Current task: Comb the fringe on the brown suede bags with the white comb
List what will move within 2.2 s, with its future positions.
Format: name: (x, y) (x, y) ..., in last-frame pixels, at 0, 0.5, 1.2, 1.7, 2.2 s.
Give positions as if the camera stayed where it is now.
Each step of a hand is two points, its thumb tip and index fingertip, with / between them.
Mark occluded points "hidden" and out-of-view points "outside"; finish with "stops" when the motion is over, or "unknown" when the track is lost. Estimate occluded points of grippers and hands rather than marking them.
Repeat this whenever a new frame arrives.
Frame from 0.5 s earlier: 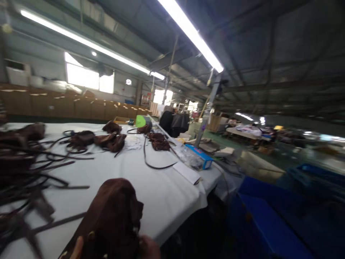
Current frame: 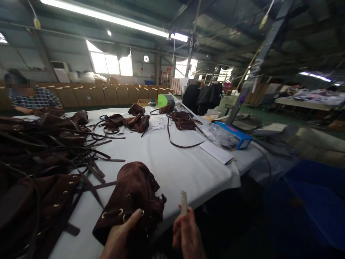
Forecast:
brown suede fringed bag: (132, 203) (133, 207) (133, 207) (134, 207) (138, 213)
white comb: (184, 204) (187, 207) (141, 251) (158, 217) (159, 211)
right hand: (182, 217)/(176, 208) (176, 215)/(176, 204) (143, 255)/(139, 238) (155, 229)/(154, 209) (156, 220)/(151, 209)

